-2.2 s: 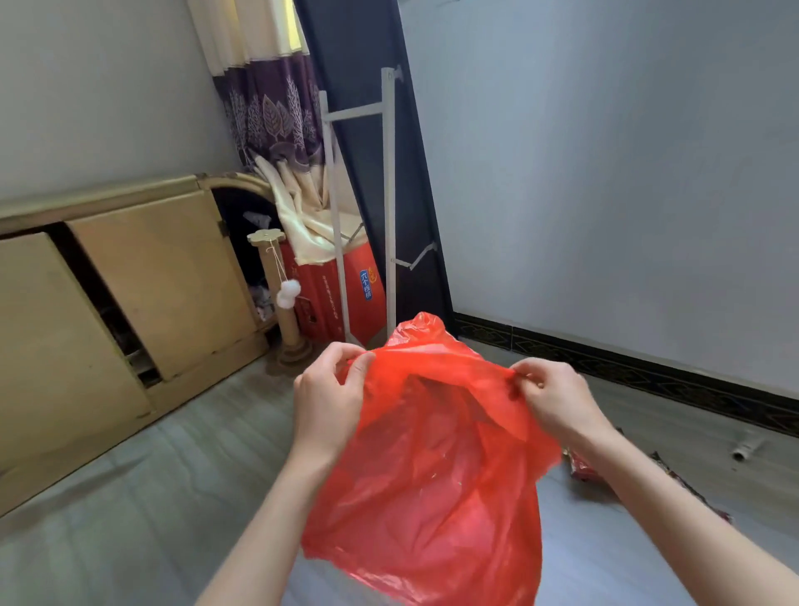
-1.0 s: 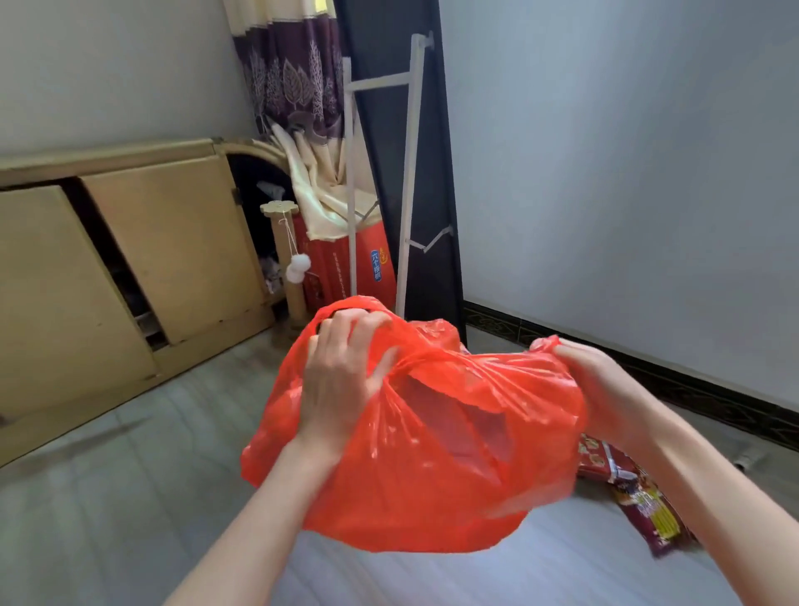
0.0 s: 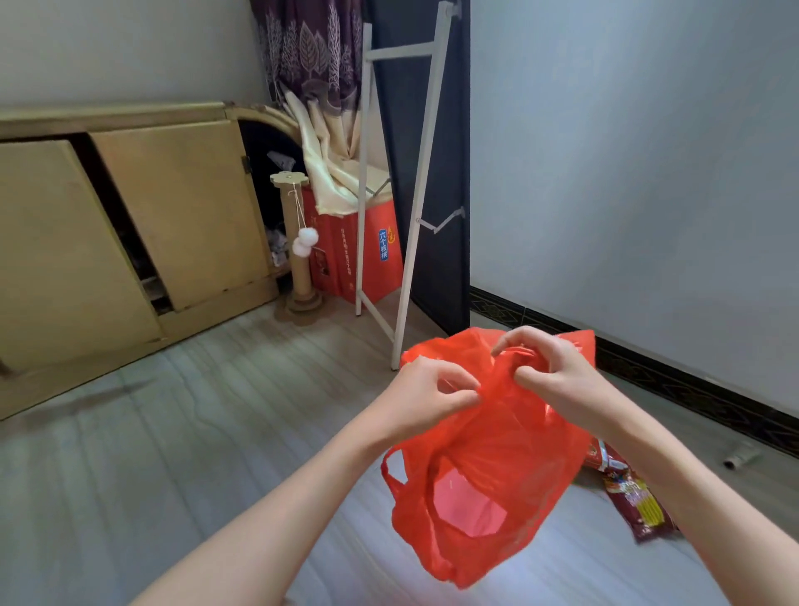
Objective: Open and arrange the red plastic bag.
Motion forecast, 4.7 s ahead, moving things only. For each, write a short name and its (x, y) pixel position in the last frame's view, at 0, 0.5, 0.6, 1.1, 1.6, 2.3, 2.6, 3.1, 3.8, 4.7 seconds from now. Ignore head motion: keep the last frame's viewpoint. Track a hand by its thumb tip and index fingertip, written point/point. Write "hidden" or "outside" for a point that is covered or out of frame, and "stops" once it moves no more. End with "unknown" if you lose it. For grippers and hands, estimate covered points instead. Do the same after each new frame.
red plastic bag: (487, 456) (451, 489) (453, 488) (438, 469) (432, 468) (489, 479) (498, 490) (420, 474) (434, 449) (447, 481)
left hand: (480, 395)/(482, 390) (420, 363)/(434, 380) (413, 367)/(425, 372) (400, 332)/(410, 333) (380, 351)/(391, 354) (432, 398)/(437, 368) (423, 368)/(417, 378) (401, 317)/(398, 359) (423, 320)/(424, 357) (421, 340)/(419, 340)
right hand: (514, 375)/(490, 358) (533, 367)/(546, 367) (523, 360)/(554, 358) (446, 385)/(503, 353) (527, 382)/(521, 378) (593, 351)/(587, 349) (572, 366)/(569, 357) (453, 409)/(462, 376) (502, 360)/(498, 357) (515, 340)/(515, 331)

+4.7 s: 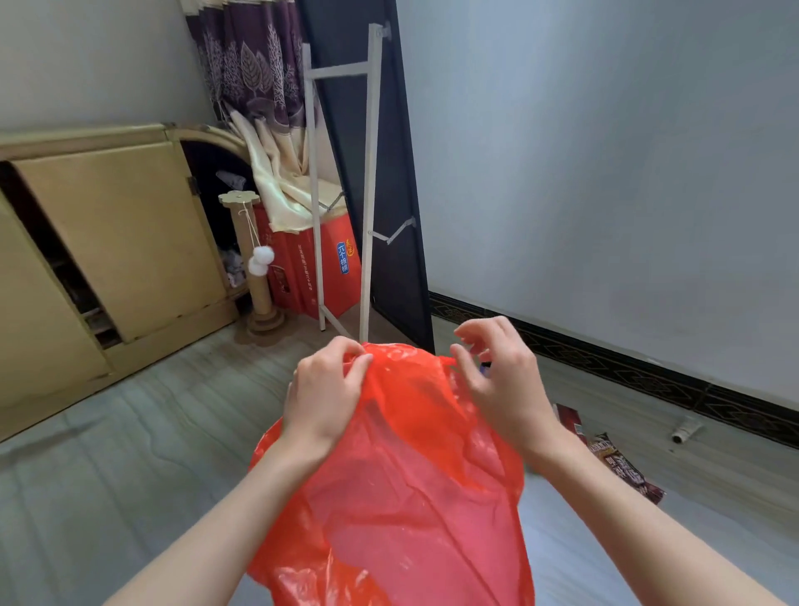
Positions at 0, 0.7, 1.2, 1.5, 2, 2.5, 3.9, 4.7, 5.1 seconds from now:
red plastic bag: (399, 487) (425, 461) (421, 481) (400, 467) (420, 454) (431, 473) (391, 463) (414, 463) (408, 465)
left hand: (368, 351)/(366, 351) (334, 357)/(336, 364) (393, 363)/(393, 348) (363, 334)/(364, 334) (342, 332)/(350, 338) (442, 391)/(434, 337) (364, 345)/(371, 339) (332, 364)/(340, 368) (346, 373)/(359, 371)
right hand: (454, 343)/(454, 334) (462, 340)/(456, 350) (444, 341)/(444, 336) (410, 381)/(426, 353) (456, 340)/(444, 337) (434, 344)/(431, 327) (433, 359)/(457, 331) (532, 336)/(520, 342) (470, 421)/(482, 427)

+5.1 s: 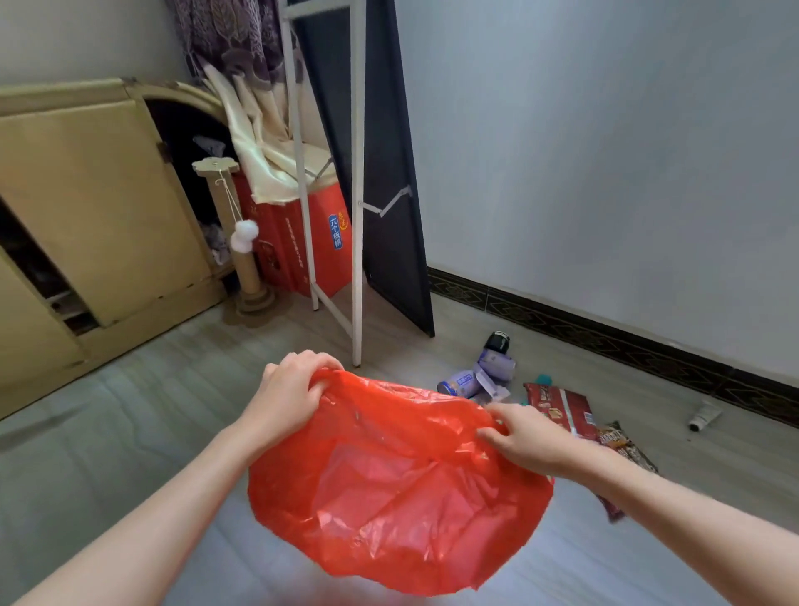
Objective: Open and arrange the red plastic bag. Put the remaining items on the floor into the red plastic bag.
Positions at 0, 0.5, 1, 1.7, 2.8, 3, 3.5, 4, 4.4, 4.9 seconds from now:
red plastic bag: (399, 481) (387, 527) (386, 503) (385, 518) (387, 534) (405, 541) (404, 548) (383, 566) stops
maroon noodle packet: (624, 456) (624, 456) (624, 456) (624, 456) (624, 456) (624, 456) (624, 456) (624, 456) (624, 456) (615, 472)
left hand: (327, 373)/(343, 370) (382, 449)/(394, 424) (350, 535)/(345, 537) (292, 474)/(307, 463) (322, 498)/(326, 449) (349, 507)/(346, 453) (355, 487)/(350, 435) (474, 473)/(482, 431) (540, 441)/(518, 417) (552, 426)/(546, 427)
right hand: (472, 429)/(486, 435) (453, 454)/(461, 463) (478, 444)/(479, 442) (403, 490)/(406, 464) (398, 483)/(388, 447) (379, 514)/(378, 481) (389, 509)/(379, 473) (576, 477)/(583, 438) (627, 474)/(648, 459) (606, 464)/(624, 468)

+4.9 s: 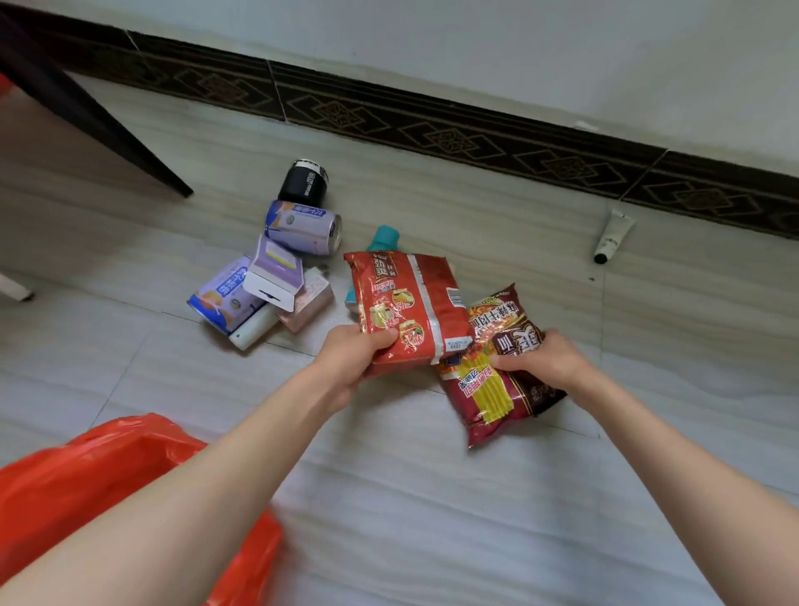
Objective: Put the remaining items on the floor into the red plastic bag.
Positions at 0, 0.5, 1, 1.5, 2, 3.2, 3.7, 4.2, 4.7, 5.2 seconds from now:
red noodle packet: (409, 307) (238, 406) outside (6, 586) outside stops
maroon noodle packet: (499, 366) (436, 431) (100, 567) (112, 551) (147, 531) stops
purple box with white hang tab: (275, 271) (275, 271) (275, 271) (275, 271) (275, 271) (263, 275) outside (1, 605) (9, 604) (9, 604)
flat peach package: hidden (405, 302) (405, 302) (405, 302) (405, 302) (406, 284) (125, 506) (98, 524) stops
left hand: (398, 334)/(392, 330) (182, 420)/(196, 403) outside outside outside (245, 274)/(237, 258) outside outside (195, 376)/(168, 319) (240, 323)/(208, 279)
right hand: (486, 365)/(511, 352) (443, 412)/(475, 403) (52, 564)/(101, 509) (125, 578)/(138, 518) (224, 448)/(248, 386) (417, 282)/(416, 280) (130, 499)/(113, 487) (162, 499)/(169, 455) (391, 355)/(389, 318) (404, 332)/(397, 322)

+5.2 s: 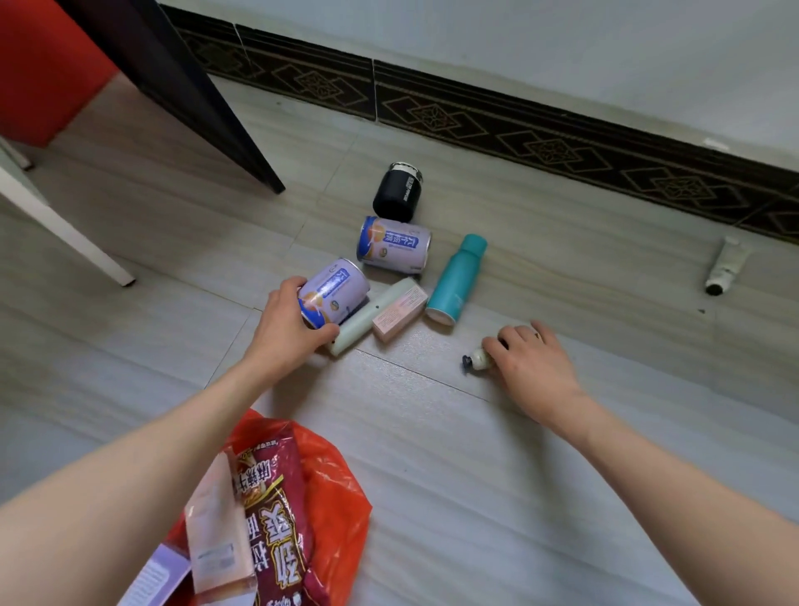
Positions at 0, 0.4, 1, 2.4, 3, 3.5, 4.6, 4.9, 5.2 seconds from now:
lavender drink can: (332, 294) (252, 325) outside hidden hidden hidden outside stops
green hand cream tube: (482, 359) (393, 399) outside hidden hidden hidden outside stops
teal bottle: (457, 279) (457, 279) (457, 279) (457, 279) (486, 287) (478, 371) outside outside outside
white tube with black cap: (727, 266) (727, 266) (727, 266) (727, 266) (732, 259) (572, 332) outside (158, 588) (158, 588)
left hand: (335, 328)/(306, 280) (259, 338)/(222, 289) outside (477, 358)/(478, 300) (471, 333)/(470, 291) (466, 394)/(458, 353) outside (130, 601)/(124, 552) (281, 380)/(281, 340)
right hand: (501, 353)/(491, 340) (388, 405)/(399, 380) outside/(201, 559) (718, 338)/(733, 315) (711, 283)/(726, 271) (584, 356)/(577, 334) (246, 535)/(230, 513) (343, 470)/(335, 439) (430, 342)/(416, 308)

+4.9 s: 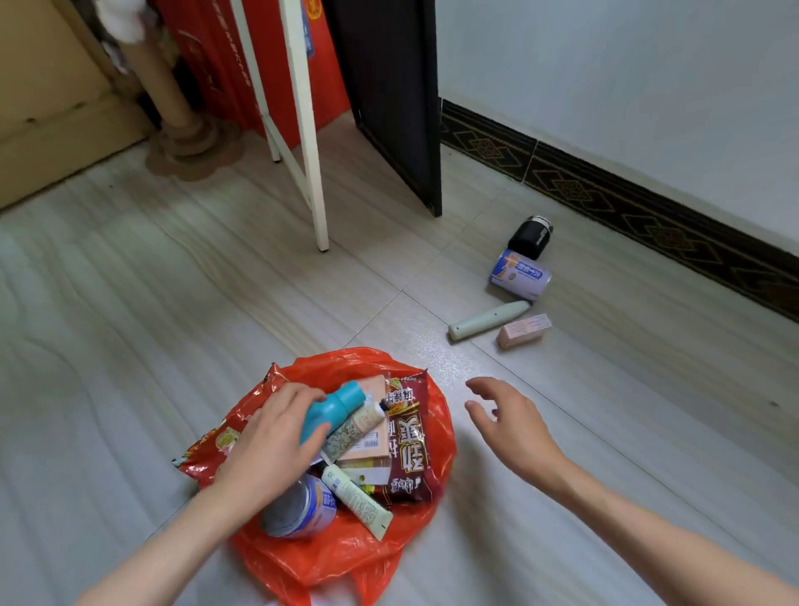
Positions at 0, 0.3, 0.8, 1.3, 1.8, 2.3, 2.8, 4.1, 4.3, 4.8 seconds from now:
lavender drink can: (519, 276) (519, 276) (519, 276) (519, 276) (519, 276) (519, 276) (519, 276) (630, 304) (595, 314) (441, 368)
mint green stick-shaped device: (488, 321) (488, 321) (492, 319) (371, 336) (348, 409) (342, 460) (348, 469) (340, 452) stops
small pink box: (524, 331) (524, 331) (510, 332) (441, 377) (370, 417) (369, 443) stops
black cylinder with silver rim: (531, 237) (531, 237) (531, 237) (531, 237) (531, 237) (531, 237) (531, 237) (542, 250) (522, 261) (316, 356)
left hand: (329, 423)/(327, 397) (432, 333)/(435, 309) (464, 329)/(460, 316) (348, 367)/(349, 348) (358, 441)/(335, 399) (340, 444)/(318, 431) (362, 442)/(347, 413) (548, 261)/(527, 240) (529, 266)/(513, 239) (325, 352)/(315, 318)
right hand: (467, 400)/(461, 381) (538, 344)/(531, 318) (529, 329)/(528, 320) (452, 380)/(446, 382) (384, 431)/(378, 410) (389, 454)/(382, 440) (416, 431)/(409, 419) (626, 318)/(649, 288) (592, 328)/(611, 299) (437, 373)/(448, 321)

